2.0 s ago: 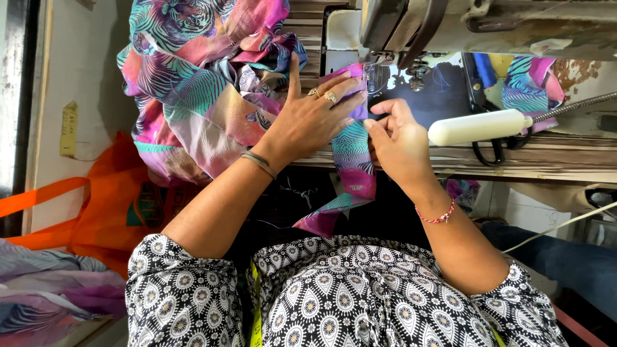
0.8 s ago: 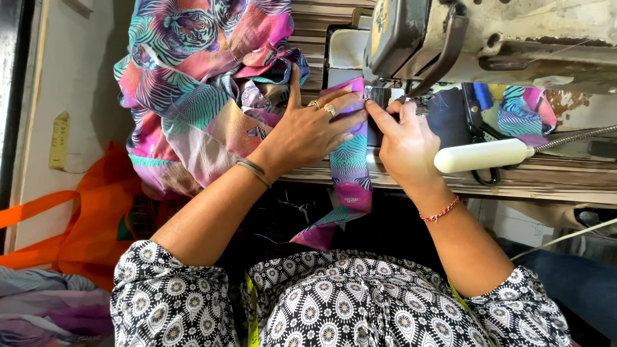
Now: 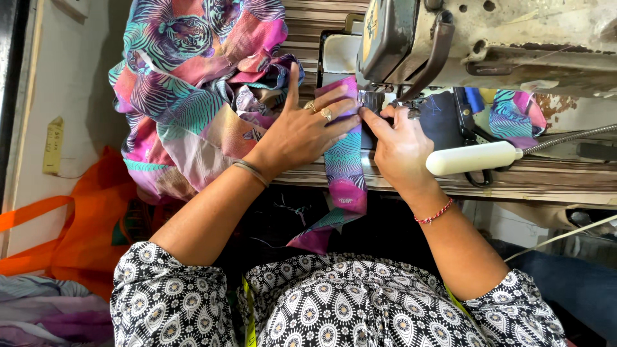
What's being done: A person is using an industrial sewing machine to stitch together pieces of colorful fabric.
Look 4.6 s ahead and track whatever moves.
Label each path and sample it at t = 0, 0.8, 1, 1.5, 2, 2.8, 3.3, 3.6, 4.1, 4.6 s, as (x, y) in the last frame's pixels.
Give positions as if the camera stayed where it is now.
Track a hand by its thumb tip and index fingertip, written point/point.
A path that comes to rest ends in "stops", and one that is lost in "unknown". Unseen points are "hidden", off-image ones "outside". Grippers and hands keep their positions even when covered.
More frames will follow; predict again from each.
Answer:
left hand: (348, 133)/(361, 117) (343, 191)/(343, 181) (353, 236)/(342, 215) (342, 212)/(335, 207) (342, 201)/(336, 183) (353, 131)/(353, 125) (352, 131)/(362, 114) (344, 141)/(356, 134) (349, 159)/(360, 140) (347, 160)/(361, 140)
right hand: (388, 129)/(365, 109) (354, 189)/(368, 190) (356, 198)/(368, 199) (350, 215)/(365, 190) (360, 160)/(366, 148) (350, 160)/(367, 137) (352, 156)/(348, 153) (352, 166)/(353, 150) (363, 152)/(371, 143) (388, 118)/(363, 109)

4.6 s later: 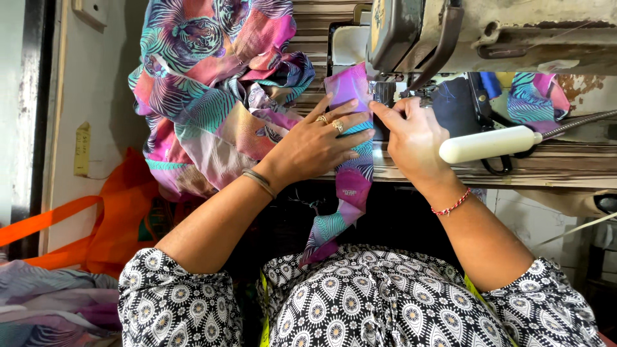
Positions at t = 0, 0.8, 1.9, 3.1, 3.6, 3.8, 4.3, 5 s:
pink and teal patterned fabric strip: (352, 188) (354, 184) (353, 175) (354, 160) (357, 159) (354, 154) (359, 163) (362, 150)
left hand: (360, 156)/(374, 135) (361, 152)/(370, 138) (359, 140)/(374, 125) (357, 138)/(368, 129) (358, 210)/(340, 197) (348, 225)/(338, 214) (385, 257)/(365, 263) (365, 136)/(372, 137)
right hand: (400, 111)/(375, 103) (399, 116)/(376, 113) (396, 114)/(377, 110) (397, 115)/(376, 113) (407, 132)/(384, 126) (397, 177)/(389, 172) (371, 177)/(387, 162) (374, 174)/(389, 152)

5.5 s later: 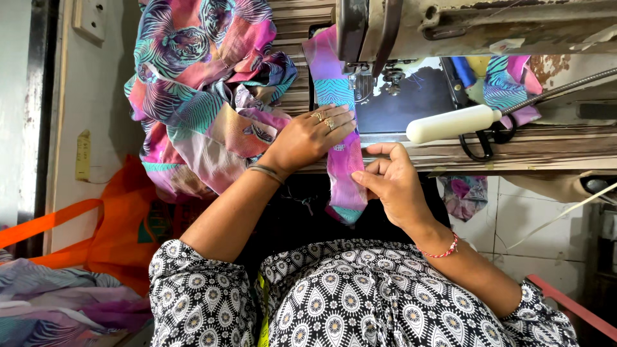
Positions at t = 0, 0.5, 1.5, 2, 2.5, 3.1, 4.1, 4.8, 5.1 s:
pink and teal patterned fabric strip: (344, 147) (341, 148) (338, 147) (337, 148) (339, 151) (336, 138) (334, 124) (331, 111) (330, 101)
left hand: (347, 130)/(352, 126) (354, 150)/(356, 125) (349, 163)/(355, 142) (347, 170)/(353, 148) (347, 170)/(355, 150) (345, 155)/(352, 138) (342, 144)/(352, 127) (343, 145)/(349, 132) (341, 137)/(350, 123)
right hand: (355, 172)/(370, 150) (356, 178)/(357, 159) (356, 188)/(361, 156) (370, 109)/(355, 101) (374, 100)/(352, 96) (374, 104)/(352, 101) stops

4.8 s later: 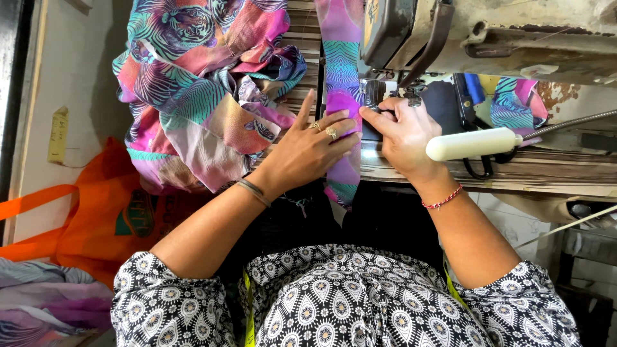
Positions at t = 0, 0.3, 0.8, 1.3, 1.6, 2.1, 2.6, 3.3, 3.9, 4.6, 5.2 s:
pink and teal patterned fabric strip: (342, 114) (342, 103) (343, 87) (342, 92) (343, 89) (343, 86) (338, 93) (341, 93) (342, 86) (350, 84) (344, 83)
left hand: (350, 150)/(358, 137) (350, 142)/(360, 128) (349, 123)/(359, 110) (350, 139)/(357, 131) (347, 139)/(356, 130) (332, 208)/(323, 197) (336, 208)/(328, 180) (341, 124)/(306, 79) (346, 129)/(361, 108) (360, 118)/(364, 110) (353, 135)/(360, 119)
right hand: (389, 112)/(366, 110) (390, 109)/(366, 106) (389, 109)/(367, 97) (388, 111)/(363, 110) (387, 138)/(363, 131) (351, 210)/(346, 204) (359, 221)/(349, 210) (365, 232)/(353, 225) (356, 222)/(350, 216) (373, 222)/(364, 209) (353, 209)/(346, 210)

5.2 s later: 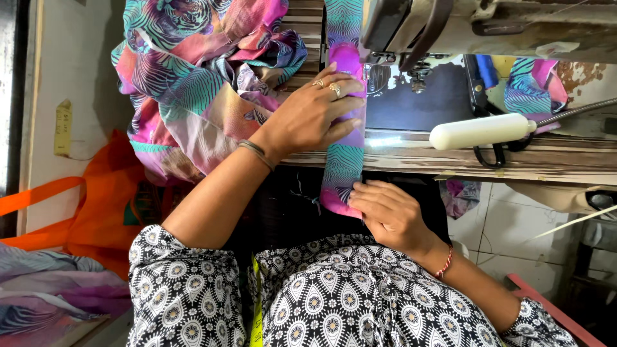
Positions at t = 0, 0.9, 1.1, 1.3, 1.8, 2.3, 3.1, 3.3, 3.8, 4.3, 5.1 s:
pink and teal patterned fabric strip: (345, 71) (341, 77) (339, 77) (340, 77) (341, 77) (340, 76) (340, 63) (340, 60) (339, 47) (339, 45) (339, 30)
left hand: (355, 126)/(363, 110) (351, 156)/(359, 137) (350, 156)/(360, 137) (350, 155)/(360, 138) (351, 155)/(360, 137) (350, 156)/(360, 137) (347, 142)/(359, 125) (348, 140)/(360, 123) (346, 125)/(359, 110) (343, 125)/(356, 117) (347, 112)/(358, 99)
right hand: (356, 203)/(348, 204) (383, 113)/(369, 105) (380, 101)/(359, 93) (383, 99)/(360, 93) (382, 97)/(362, 87) (381, 103)/(363, 99) (384, 100)/(364, 93) (382, 100)/(364, 93) (389, 102)/(364, 84) stops

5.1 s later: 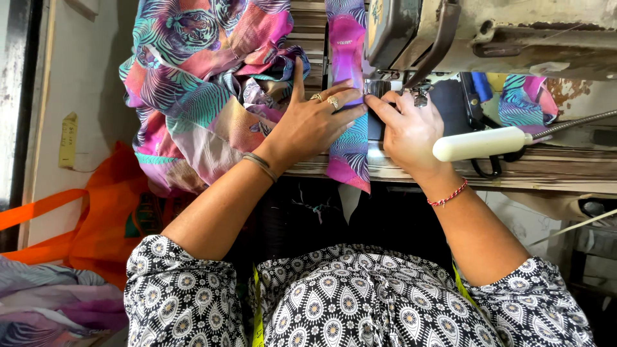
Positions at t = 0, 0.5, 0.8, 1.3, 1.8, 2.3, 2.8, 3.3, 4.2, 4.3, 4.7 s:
pink and teal patterned fabric strip: (346, 43) (348, 42) (347, 35) (343, 60) (343, 70) (340, 68) (340, 67) (344, 46) stops
left hand: (354, 121)/(365, 109) outside outside (314, 6)/outside (293, 29)/outside (239, 12)/outside (231, 7)/outside (334, 129)/(333, 101) (353, 182)/(353, 181) (354, 178)/(353, 178) (355, 114)/(316, 84)
right hand: (399, 111)/(368, 95) (395, 115)/(368, 99) (393, 110)/(367, 98) (393, 111)/(369, 99) (392, 115)/(368, 99) (388, 112)/(367, 101) (387, 111)/(370, 104) (392, 111)/(372, 104) (367, 180)/(366, 180) stops

